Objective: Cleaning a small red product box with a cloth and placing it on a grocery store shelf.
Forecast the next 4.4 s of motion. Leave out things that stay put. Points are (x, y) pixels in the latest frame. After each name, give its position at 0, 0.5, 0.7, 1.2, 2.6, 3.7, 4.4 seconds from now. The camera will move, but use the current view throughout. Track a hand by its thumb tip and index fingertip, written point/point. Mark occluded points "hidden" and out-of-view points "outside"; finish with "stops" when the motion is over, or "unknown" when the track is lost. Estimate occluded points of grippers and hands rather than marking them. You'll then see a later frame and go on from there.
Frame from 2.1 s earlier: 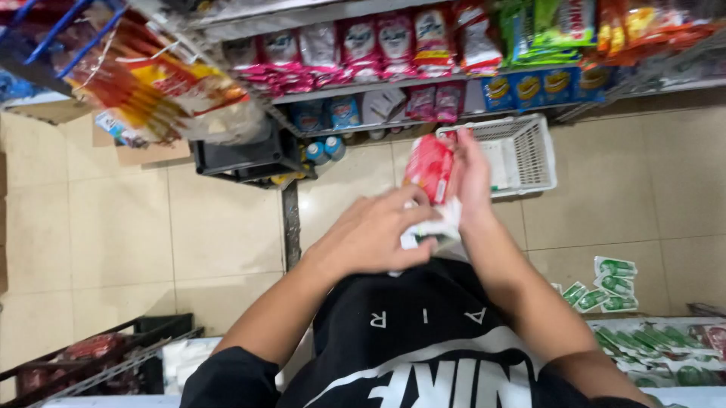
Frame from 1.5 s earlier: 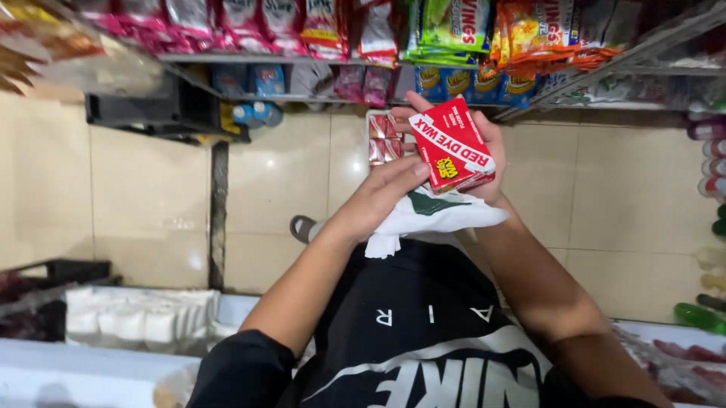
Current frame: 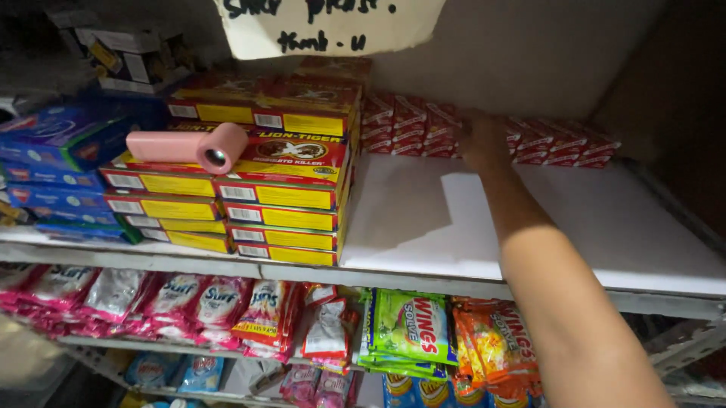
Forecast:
white cloth with dark green patch: outside outside outside outside outside (175, 332) (185, 366)
small red dye wax box: hidden hidden hidden hidden outside (271, 403) (218, 361)
right hand: (455, 126)/(458, 122) (473, 172)/(477, 165) (476, 258)/(475, 252) outside outside (300, 333)/(267, 352) (258, 327)/(227, 331)

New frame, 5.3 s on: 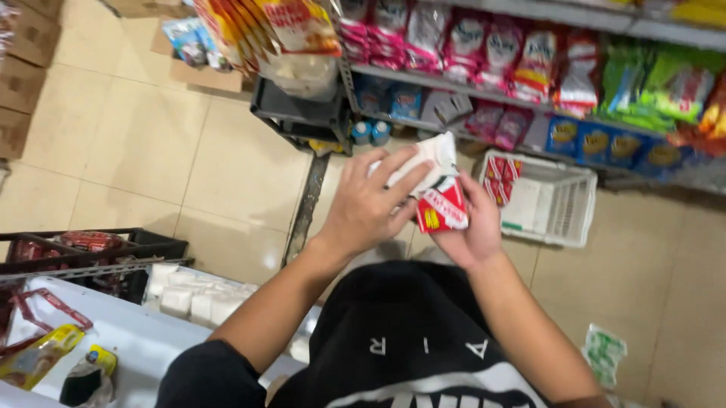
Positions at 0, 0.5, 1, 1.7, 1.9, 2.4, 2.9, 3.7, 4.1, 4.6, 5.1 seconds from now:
white cloth with dark green patch: (425, 164) (465, 174) (486, 174) (521, 221) (496, 181) (483, 190) (486, 231) (464, 180) (480, 209) (494, 208) (455, 211)
small red dye wax box: (441, 205) (458, 209) (478, 213) (482, 172) (489, 214) (474, 224) (453, 180) (461, 202) (452, 177) (454, 177) (423, 178)
left hand: (421, 197)/(435, 166) (441, 196)/(461, 173) (473, 209)/(490, 177) (506, 252)/(518, 221) (478, 216)/(488, 182) (460, 207)/(475, 183) (461, 247)/(477, 224) (448, 210)/(458, 181) (461, 230)/(474, 205) (480, 232)/(484, 201) (442, 231)/(445, 205)
right hand: (468, 175)/(433, 167) (489, 181)/(456, 170) (508, 185)/(474, 176) (516, 159)/(471, 168) (519, 170)/(478, 167) (500, 173)/(457, 173) (490, 173)/(455, 188) (487, 170)/(447, 161) (486, 176)/(453, 176) (491, 176)/(458, 177) (463, 173)/(435, 188)

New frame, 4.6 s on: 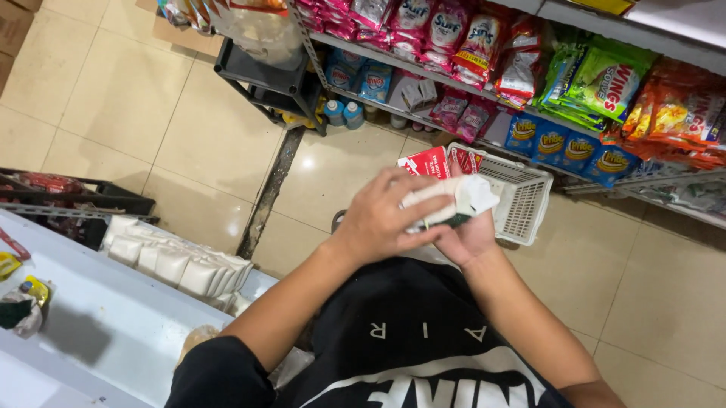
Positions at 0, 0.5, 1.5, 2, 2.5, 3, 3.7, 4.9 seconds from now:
white cloth with dark green patch: (458, 199) (421, 200) (344, 181) (348, 170) (358, 169) (398, 166) (477, 214) (447, 177)
small red dye wax box: (427, 169) (396, 168) (339, 157) (347, 149) (353, 147) (393, 145) (439, 171) (445, 210)
left hand: (444, 222)/(449, 192) (408, 219)/(412, 193) (338, 201)/(334, 173) (343, 193)/(338, 167) (351, 194)/(348, 167) (391, 195)/(390, 159) (456, 236)/(466, 211) (437, 203)/(445, 175)
right hand: (462, 171)/(431, 170) (435, 166)/(407, 177) (377, 153)/(343, 158) (382, 155)/(355, 162) (393, 149)/(361, 152) (422, 143)/(393, 145) (477, 165)/(445, 169) (468, 170)/(437, 169)

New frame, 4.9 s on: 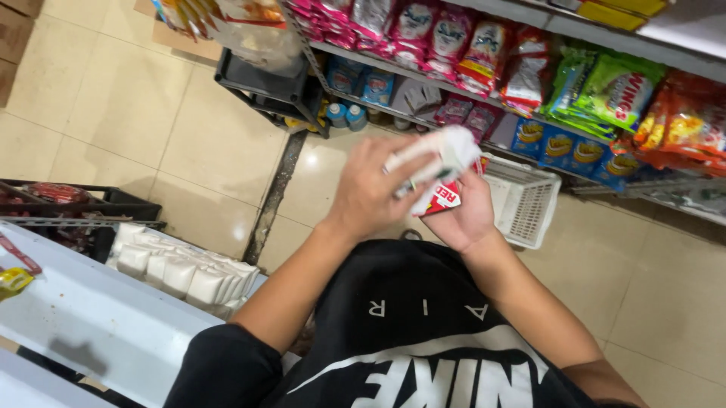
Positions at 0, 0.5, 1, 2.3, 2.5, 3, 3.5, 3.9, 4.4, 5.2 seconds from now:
white cloth with dark green patch: (439, 159) (380, 151) (317, 138) (365, 156) (365, 130) (386, 136) (311, 102) (329, 151) (309, 128) (300, 92)
small red dye wax box: (440, 195) (376, 130) (344, 175) (373, 131) (391, 171) (411, 178) (377, 167) (342, 126) (341, 168) (338, 151)
left hand: (429, 185)/(437, 157) (369, 178)/(375, 150) (308, 167)/(312, 137) (367, 173)/(361, 140) (373, 152)/(360, 123) (383, 160)/(378, 132) (319, 137)/(314, 110) (327, 178)/(328, 145) (310, 157)/(310, 129) (302, 126)/(299, 96)
right hand: (462, 155)/(431, 154) (413, 145)/(383, 145) (352, 134)/(348, 121) (394, 143)/(387, 119) (402, 149)/(393, 125) (423, 154)/(410, 123) (390, 152)/(375, 136) (360, 147)/(351, 129) (345, 140)/(334, 131) (353, 124)/(339, 100)

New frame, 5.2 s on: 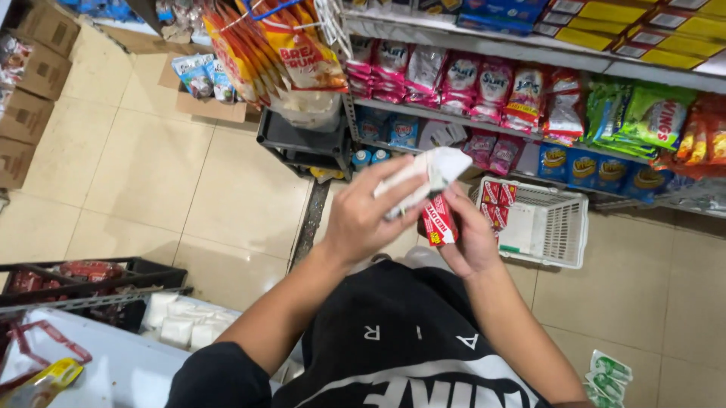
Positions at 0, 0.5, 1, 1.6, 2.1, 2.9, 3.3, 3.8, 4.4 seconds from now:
white cloth with dark green patch: (429, 176) (478, 192) (536, 195) (565, 217) (526, 218) (471, 270) (419, 241) (406, 217) (459, 241)
small red dye wax box: (438, 220) (480, 232) (530, 235) (565, 251) (541, 240) (444, 226) (421, 235) (426, 243) (436, 209)
left hand: (428, 205)/(431, 180) (477, 220)/(480, 197) (531, 224)/(537, 200) (562, 248)/(567, 222) (528, 245)/(532, 218) (467, 286)/(480, 264) (410, 263)/(415, 238) (403, 245)/(401, 220) (448, 265)/(452, 238)
right hand: (455, 194)/(434, 172) (490, 203)/(470, 182) (543, 214)/(524, 191) (576, 225)/(551, 192) (581, 221)/(538, 177) (496, 212)/(459, 188) (473, 205)/(426, 187) (461, 205)/(412, 203) (474, 218)/(440, 209)

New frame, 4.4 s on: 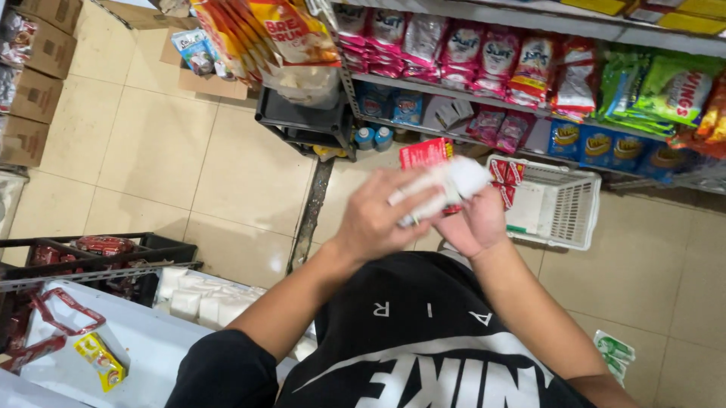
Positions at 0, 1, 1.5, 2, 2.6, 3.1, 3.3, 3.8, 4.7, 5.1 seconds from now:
white cloth with dark green patch: (446, 187) (604, 237) (586, 233) (525, 192) (494, 223) (499, 230) (518, 208) (569, 212) (643, 233) (576, 194)
small red dye wax box: (428, 161) (553, 184) (547, 178) (535, 205) (479, 181) (483, 183) (499, 172) (608, 196) (615, 200) (570, 227)
left hand: (436, 211)/(438, 184) (576, 256)/(595, 231) (556, 252)/(577, 228) (513, 220)/(527, 192) (477, 241)/(496, 216) (485, 248)/(508, 227) (510, 227)/(528, 205) (560, 223)/(571, 197) (637, 254)/(655, 225) (578, 218)/(586, 187)
right hand: (464, 169)/(432, 161) (580, 171)/(557, 151) (574, 180)/(562, 160) (499, 209)/(547, 164) (460, 200)/(524, 182) (461, 199)/(526, 179) (483, 195)/(555, 176) (593, 207)/(652, 192) (609, 235)/(669, 206) (591, 203)/(572, 183)

